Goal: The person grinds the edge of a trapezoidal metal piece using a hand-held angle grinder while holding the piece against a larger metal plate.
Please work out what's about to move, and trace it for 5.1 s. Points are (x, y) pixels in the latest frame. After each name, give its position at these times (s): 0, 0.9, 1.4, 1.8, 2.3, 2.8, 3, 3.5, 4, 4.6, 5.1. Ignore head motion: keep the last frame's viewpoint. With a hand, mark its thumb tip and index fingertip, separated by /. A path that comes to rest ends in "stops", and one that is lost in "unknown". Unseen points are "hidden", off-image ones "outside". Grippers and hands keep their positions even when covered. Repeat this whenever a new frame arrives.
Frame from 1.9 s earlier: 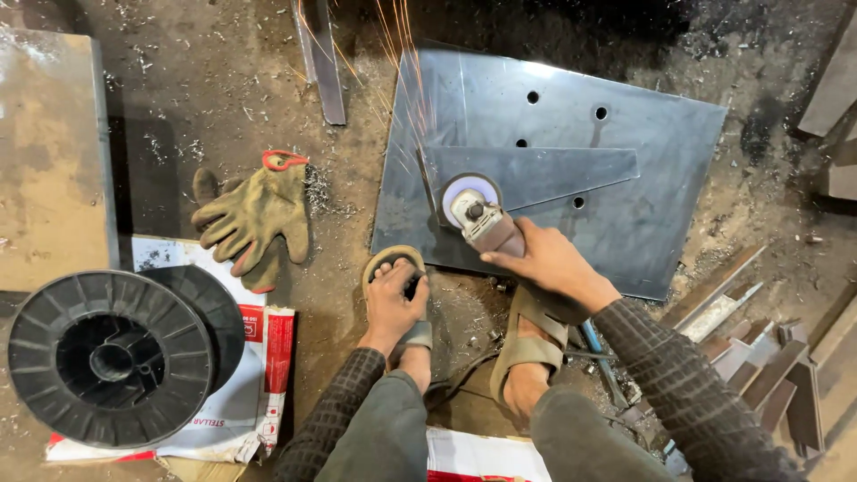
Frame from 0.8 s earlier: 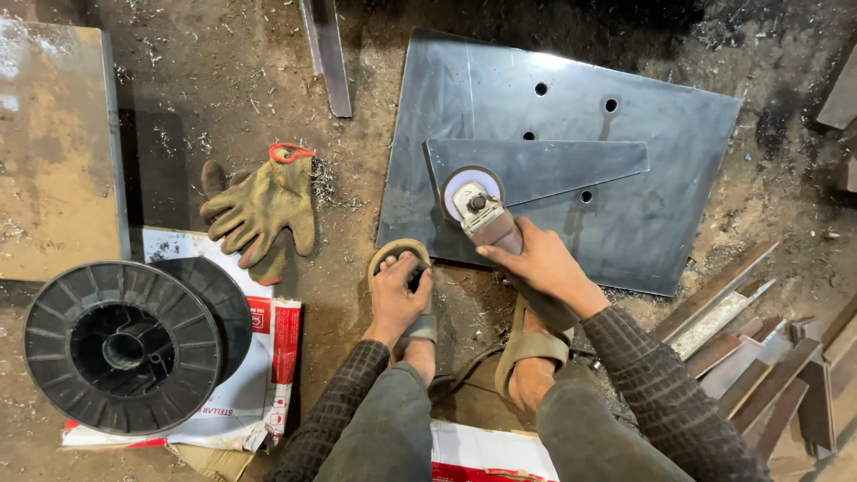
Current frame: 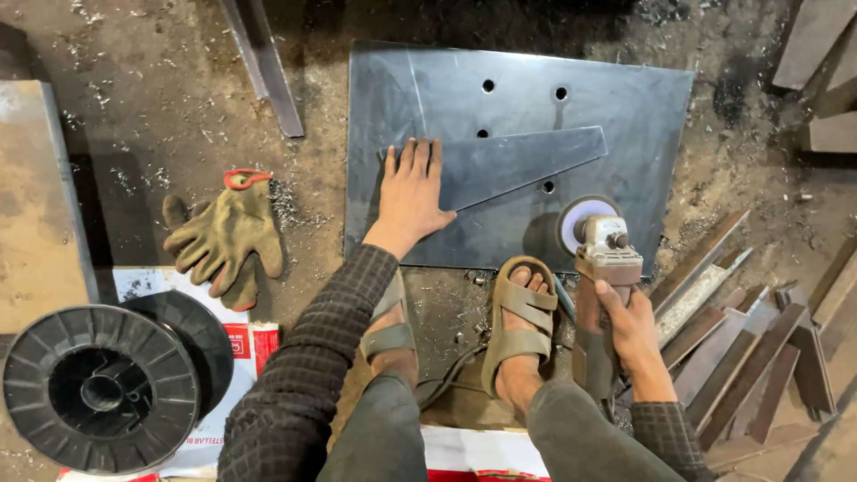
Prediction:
angle grinder with purple disc: (607, 281) (610, 279) (609, 278) (613, 278) (612, 278) (613, 276) (615, 278) (595, 244) (519, 219) (572, 211) (590, 218)
trapezoidal metal piece: (493, 167) (509, 212) (513, 209) (510, 197) (469, 153) (467, 148) (475, 165) (477, 190) (474, 198) stops
left hand: (451, 213)/(434, 138) (469, 284)/(489, 243) (479, 280)/(512, 246) (442, 287)/(463, 212) (420, 228)/(404, 158) (452, 201)/(449, 125) (451, 214)/(458, 139) (451, 246)/(450, 193) (428, 297)/(427, 277) (430, 290)/(428, 276) (434, 289)/(431, 274)
right hand: (601, 285)/(599, 286) (606, 280)/(601, 280) (603, 280)/(597, 283) (609, 280)/(602, 283) (605, 280)/(601, 288) (606, 279)/(602, 284) (609, 279)/(604, 277) (589, 245)/(584, 250) (504, 221)/(517, 226) (564, 212)/(565, 224) (581, 218)/(580, 229)

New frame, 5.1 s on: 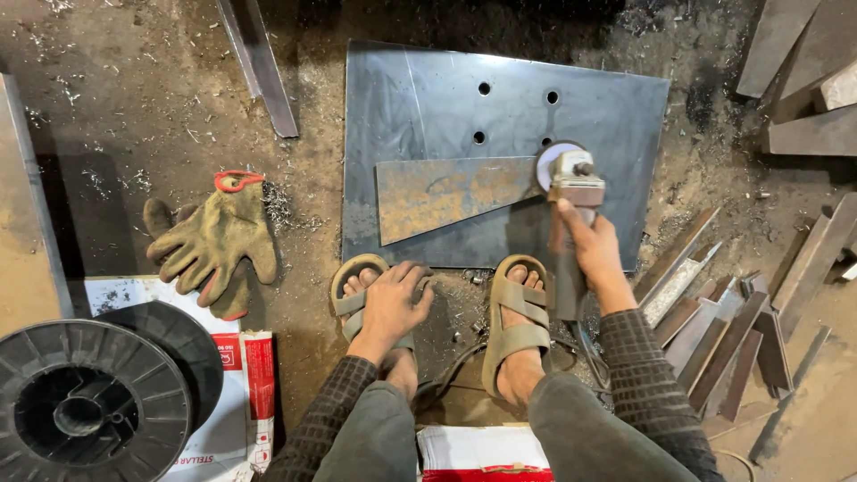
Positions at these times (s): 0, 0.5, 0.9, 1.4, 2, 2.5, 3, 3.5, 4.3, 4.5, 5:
angle grinder with purple disc: (574, 205) (499, 213) (567, 205) (570, 219) (533, 200) (600, 228) (604, 229) (608, 221) (552, 228) (593, 224) (594, 228)
right hand: (566, 205)/(565, 217) (486, 220)/(502, 217) (557, 206)/(559, 216) (558, 221)/(564, 228) (521, 205)/(533, 209) (597, 223)/(587, 233) (601, 224)/(588, 237) (603, 217)/(594, 228) (540, 234)/(553, 234) (582, 225)/(586, 231) (583, 230)/(593, 234)

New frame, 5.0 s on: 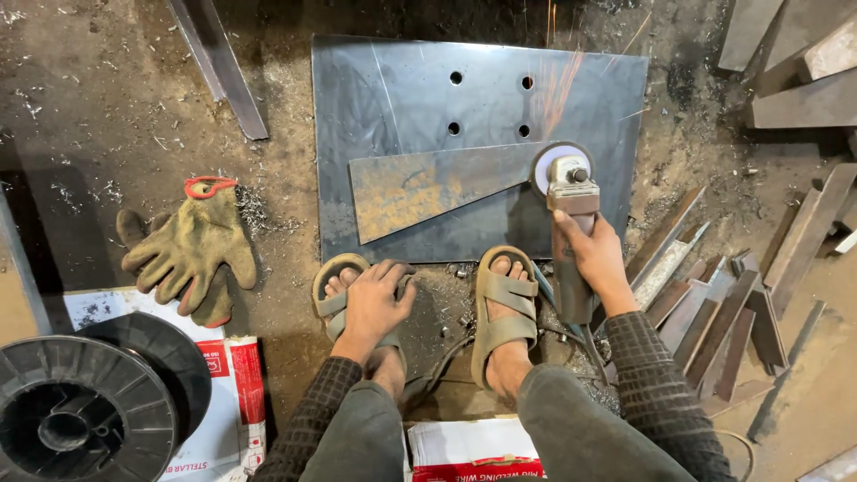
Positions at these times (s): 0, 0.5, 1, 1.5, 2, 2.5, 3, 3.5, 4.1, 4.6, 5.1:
angle grinder with purple disc: (573, 212) (578, 220) (570, 210) (534, 216) (549, 178) (469, 191) (557, 197) (454, 208) (522, 195) (444, 187) (484, 192)
right hand: (561, 215)/(573, 217) (565, 224)/(575, 224) (555, 214)/(564, 213) (520, 222)/(538, 218) (535, 183)/(544, 187) (456, 203)/(481, 195) (547, 201)/(549, 208) (439, 219)/(466, 211) (509, 203)/(519, 205) (431, 200)/(458, 193) (469, 201)/(489, 200)

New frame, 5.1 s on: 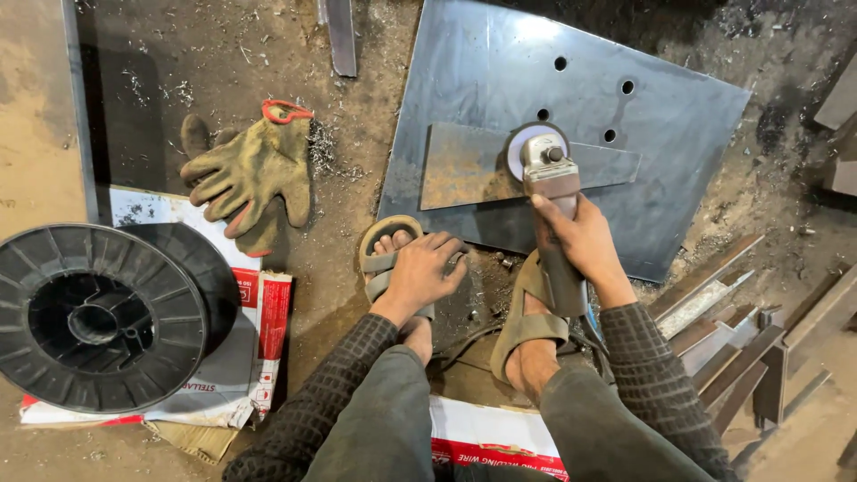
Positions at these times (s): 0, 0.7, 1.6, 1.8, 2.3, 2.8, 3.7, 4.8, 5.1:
angle grinder with purple disc: (553, 193) (501, 177) (568, 186) (610, 190) (586, 218) (548, 224) (547, 222) (502, 209) (552, 219)
left hand: (463, 261)/(458, 248) (514, 255)/(505, 249) (526, 275)/(520, 272) (501, 279)/(498, 264) (446, 293)/(440, 282) (444, 287)/(441, 276) (443, 289)/(440, 278) (440, 290)/(440, 277) (448, 293)/(442, 281)
right hand: (539, 199)/(552, 202) (485, 189)/(505, 187) (558, 191)/(558, 204) (606, 187)/(597, 199) (576, 222)/(581, 224) (533, 233)/(553, 228) (531, 232)/(556, 225) (489, 222)/(516, 206) (536, 222)/(551, 218)

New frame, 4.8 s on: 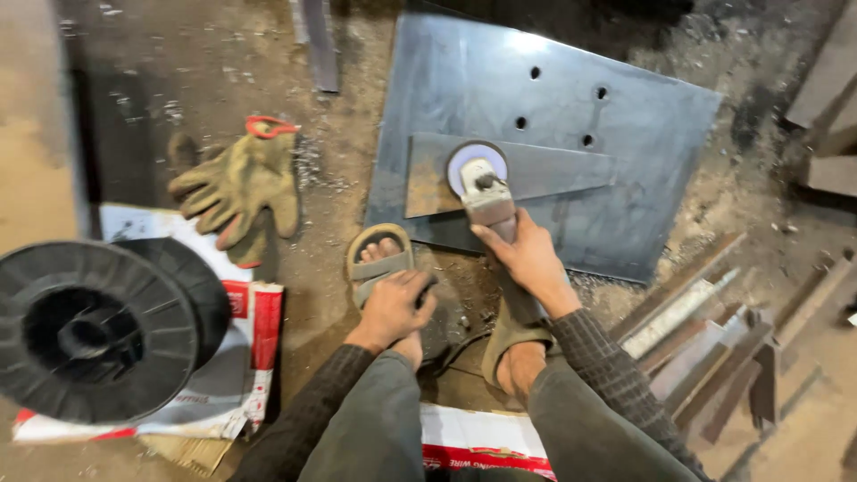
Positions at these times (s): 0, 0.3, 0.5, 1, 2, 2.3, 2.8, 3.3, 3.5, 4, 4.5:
angle grinder with purple disc: (493, 218) (539, 230) (537, 233) (485, 241) (470, 208) (475, 238) (485, 214) (517, 209) (534, 212) (499, 222) (540, 224)
right hand: (480, 229)/(505, 216) (524, 232)/(538, 230) (522, 237)/(538, 238) (469, 251)/(498, 249) (452, 222)/(485, 217) (463, 253)/(490, 237) (469, 235)/(496, 217) (499, 224)/(523, 217) (516, 227)/(543, 223) (490, 239)/(516, 224) (522, 235)/(542, 235)

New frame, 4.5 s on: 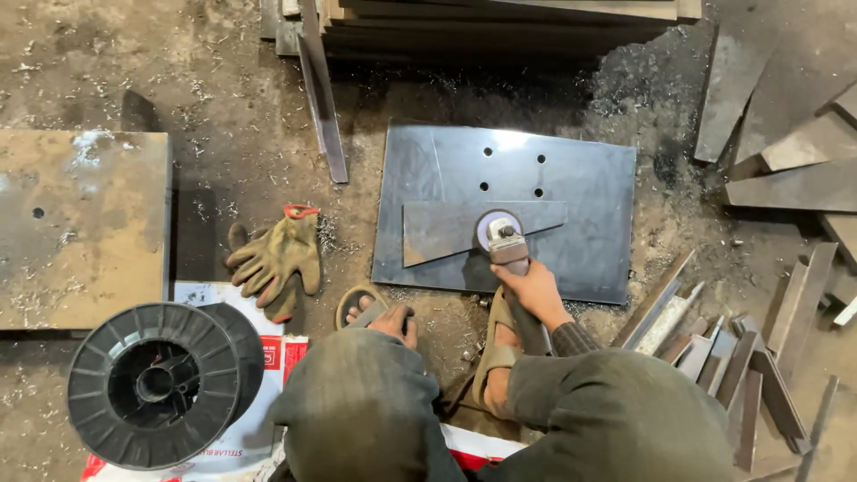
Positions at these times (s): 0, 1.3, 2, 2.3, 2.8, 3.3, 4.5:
angle grinder with purple disc: (510, 258) (432, 257) (445, 272) (485, 261) (439, 278) (500, 254) (445, 205)
left hand: (411, 319)/(409, 311) (408, 322)/(404, 317) (408, 321)/(404, 313) (406, 320)/(403, 313) (405, 319)/(400, 312) (403, 321)/(400, 314) (389, 299)/(389, 290)
right hand: (494, 270)/(515, 268) (426, 276)/(444, 248) (436, 291)/(457, 264) (469, 277)/(493, 263) (433, 297)/(456, 271) (485, 260)/(505, 261) (433, 222)/(456, 207)

